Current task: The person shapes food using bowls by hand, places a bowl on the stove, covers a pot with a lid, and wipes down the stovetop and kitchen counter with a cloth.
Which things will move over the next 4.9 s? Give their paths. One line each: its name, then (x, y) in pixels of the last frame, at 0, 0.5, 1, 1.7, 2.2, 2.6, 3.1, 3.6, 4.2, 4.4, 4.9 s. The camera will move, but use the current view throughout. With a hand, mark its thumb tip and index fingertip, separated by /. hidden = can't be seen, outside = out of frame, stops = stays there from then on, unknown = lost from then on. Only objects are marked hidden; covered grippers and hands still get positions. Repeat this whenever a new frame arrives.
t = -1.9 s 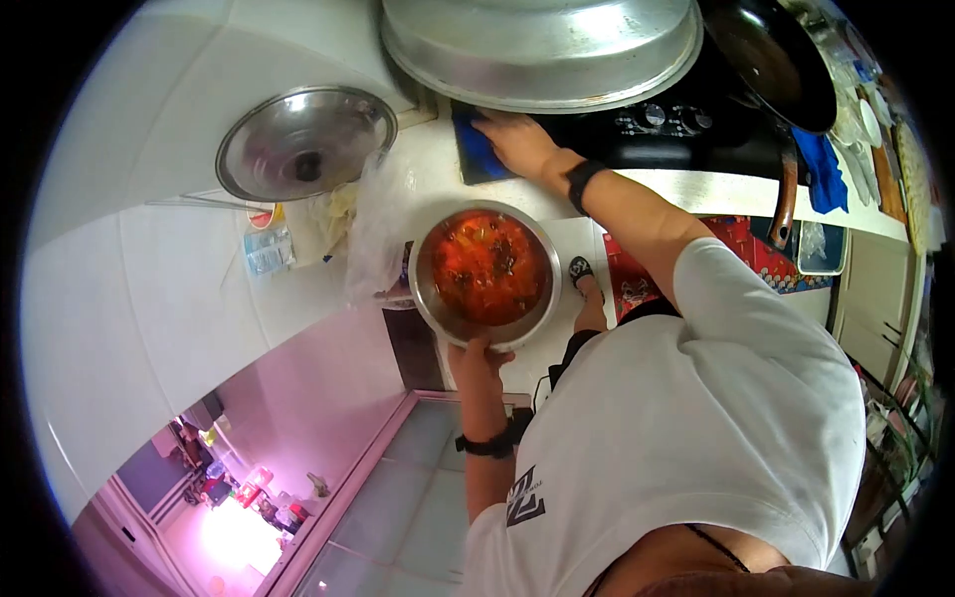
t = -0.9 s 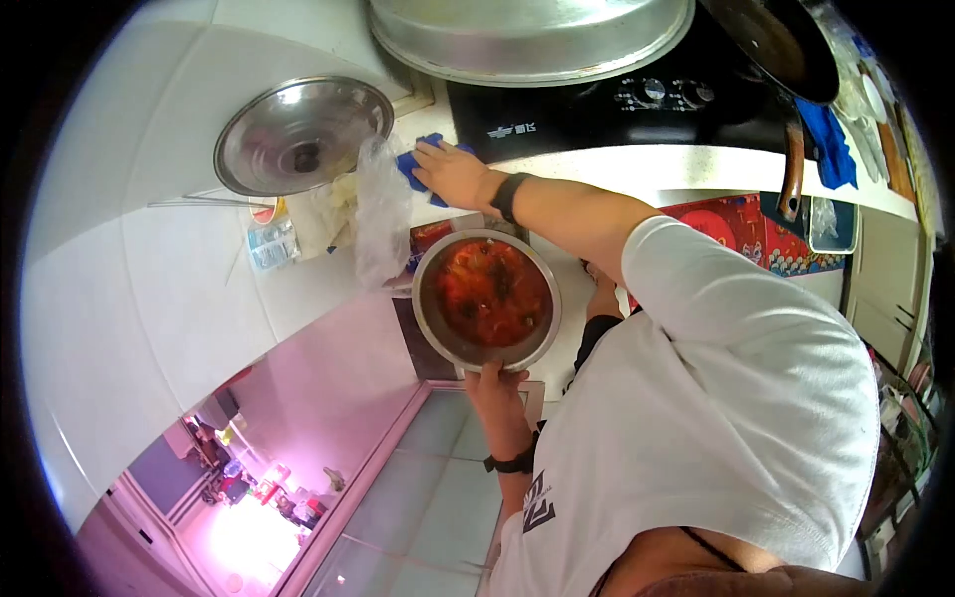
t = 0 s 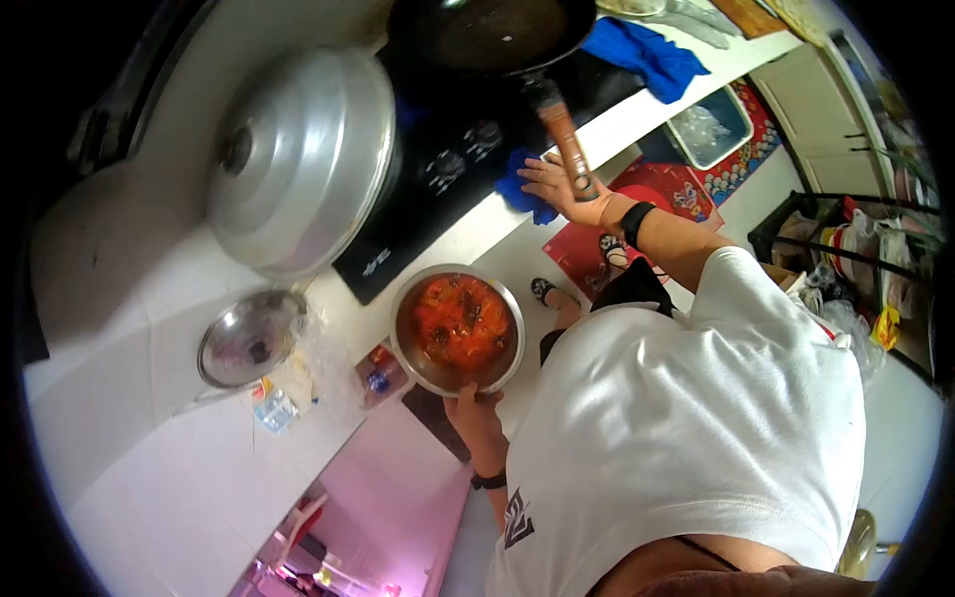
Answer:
steel bowl of tomato soup: (458, 330) (537, 274) (614, 225) (680, 164) (729, 116) (726, 85) (724, 79) (713, 57) (726, 43) (723, 34) (722, 23)
small dark blue cloth: (524, 185) (613, 126) (669, 96) (711, 72) (751, 69) (744, 64) (720, 73) (746, 84) (769, 36) (767, 46) (744, 76)
large bright blue towel: (646, 54) (646, 54) (646, 54) (646, 54) (646, 54) (646, 54) (668, 38) (703, 33) stops
shiny silver dishcloth: (704, 15) (704, 15) (704, 15) (704, 15) (704, 15) (704, 15) (677, 18) (668, 25) (657, 35) stops
gray dishcloth: (692, 28) (692, 28) (692, 28) (692, 28) (692, 28) (692, 28) (662, 23) (647, 37) (627, 57) stops
left hand: (474, 382)/(465, 370) (556, 341)/(536, 330) (618, 293)/(602, 273) (677, 215)/(663, 210) (737, 160)/(725, 160) (736, 122)/(718, 120) (733, 117)/(714, 112) (721, 88)/(699, 80) (728, 61)/(716, 60) (728, 55)/(716, 51) (710, 50)/(688, 34)
right hand: (547, 196)/(528, 186) (634, 140)/(615, 127) (685, 112)/(670, 99) (719, 77)/(705, 65) (762, 82)/(754, 68) (753, 77)/(748, 70) (706, 56)/(688, 32) (730, 65)/(716, 51) (775, 47)/(771, 35) (776, 64)/(769, 50) (761, 90)/(753, 82)

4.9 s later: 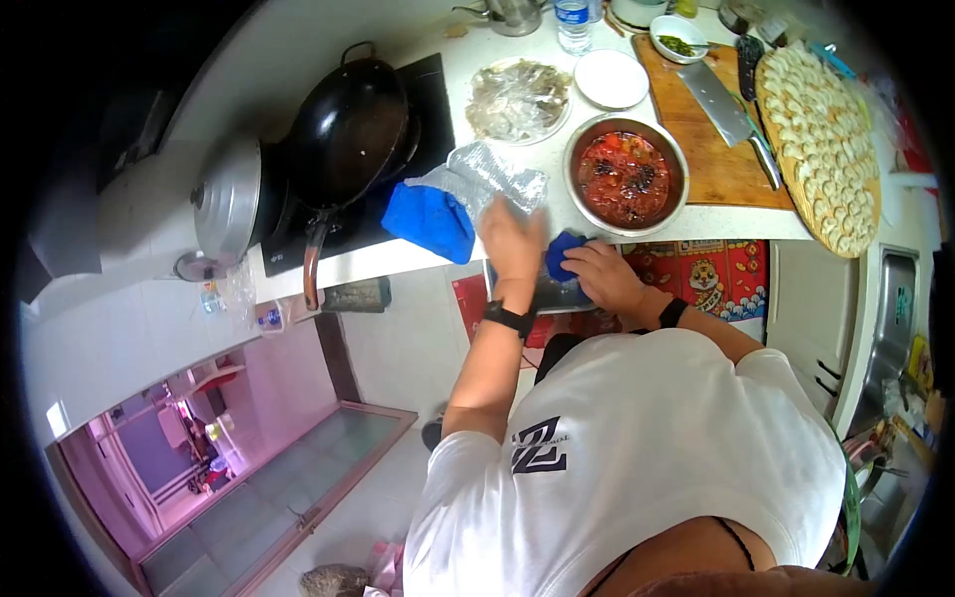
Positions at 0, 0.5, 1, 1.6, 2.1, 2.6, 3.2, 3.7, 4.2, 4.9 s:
small dark blue cloth: (564, 255) (545, 236) (542, 238) (538, 256) (552, 248) (553, 248) (536, 255) (490, 266) (473, 264) (480, 262)
large bright blue towel: (428, 219) (429, 213) (472, 195) (480, 195) stops
shiny silver dishcloth: (500, 176) (512, 171) (546, 158) stops
gray dishcloth: (454, 185) (468, 164) (496, 150) (515, 161) (491, 154) stops
left hand: (536, 212)/(499, 191) (517, 203)/(470, 178) (528, 193)/(513, 169) (500, 173)/(475, 148) (545, 120)/(524, 86) (546, 124)/(526, 86) (504, 283)/(480, 263) (496, 295)/(473, 277) (432, 262)/(419, 242) (454, 291)/(442, 277)
right hand: (583, 279)/(568, 267) (563, 262)/(546, 246) (557, 263)/(544, 248) (557, 271)/(542, 261) (569, 263)/(554, 252) (567, 262)/(554, 253) (553, 265)/(539, 259) (516, 273)/(493, 261) (492, 271)/(473, 262) (500, 270)/(480, 259)

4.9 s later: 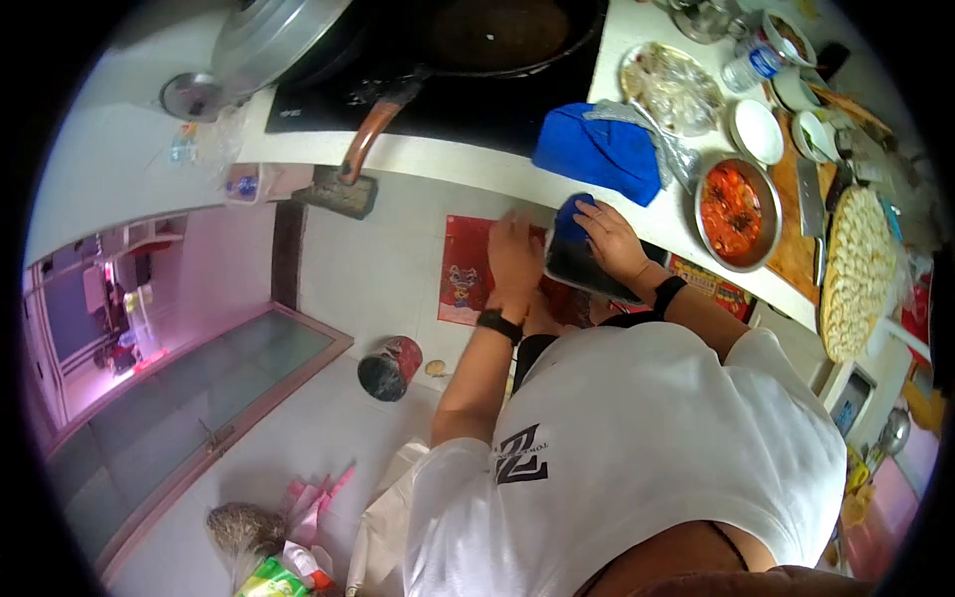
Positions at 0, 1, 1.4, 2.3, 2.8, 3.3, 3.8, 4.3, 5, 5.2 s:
small dark blue cloth: (575, 218) (435, 193) (405, 190) (695, 308) (721, 280) (638, 247) (601, 257) (622, 257) (644, 275) (641, 264)
left hand: (530, 234)/(524, 214) (458, 290)/(451, 271) (438, 311)/(435, 295) (512, 315)/(512, 296) (507, 323)/(509, 306) (510, 263)/(513, 251) (594, 243)/(594, 236) (646, 247)/(649, 237) (678, 272)/(691, 258) (679, 275)/(687, 264)
right hand: (590, 235)/(578, 215) (449, 193)/(431, 188) (412, 187)/(406, 183) (711, 305)/(710, 300) (729, 272)/(726, 273) (642, 242)/(644, 243) (629, 258)/(622, 246) (648, 260)/(635, 261) (632, 276)/(633, 254) (611, 281)/(629, 249)

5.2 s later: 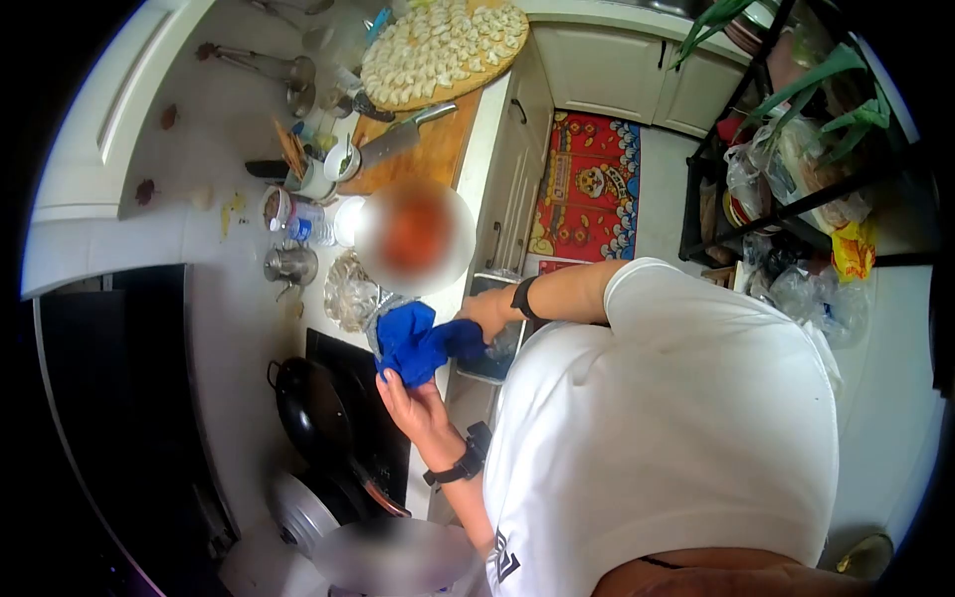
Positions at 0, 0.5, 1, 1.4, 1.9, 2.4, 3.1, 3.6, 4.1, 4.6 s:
small dark blue cloth: (436, 348) (455, 351) (503, 298) (542, 201) (536, 163) (510, 107) (531, 93) (522, 82) (528, 63) (528, 52)
left hand: (383, 371)/(388, 353) (428, 359)/(422, 349) (482, 317)/(481, 307) (533, 210)/(535, 205) (546, 169)/(543, 166) (503, 152)/(504, 151) (504, 101)/(501, 90) (509, 110)/(502, 92) stops
right hand: (486, 341)/(460, 327) (455, 351)/(434, 345) (503, 306)/(490, 296) (544, 206)/(538, 177) (545, 177)/(528, 153) (499, 111)/(508, 109) (525, 95)/(530, 89) (517, 88)/(525, 74) (525, 68)/(534, 60) (524, 56)/(530, 47)

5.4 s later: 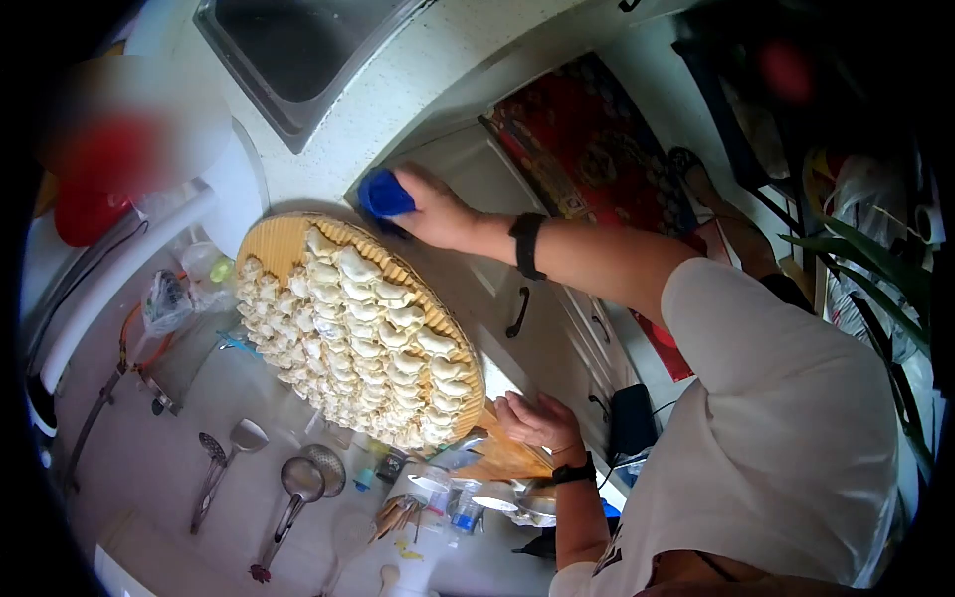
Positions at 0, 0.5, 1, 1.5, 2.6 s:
small dark blue cloth: (385, 196) (383, 192) (411, 242) (386, 220) (393, 233)
right hand: (393, 217)/(384, 189) (387, 215)/(383, 187) (428, 250)/(401, 236) (408, 225)/(382, 203) (411, 239)/(391, 221)

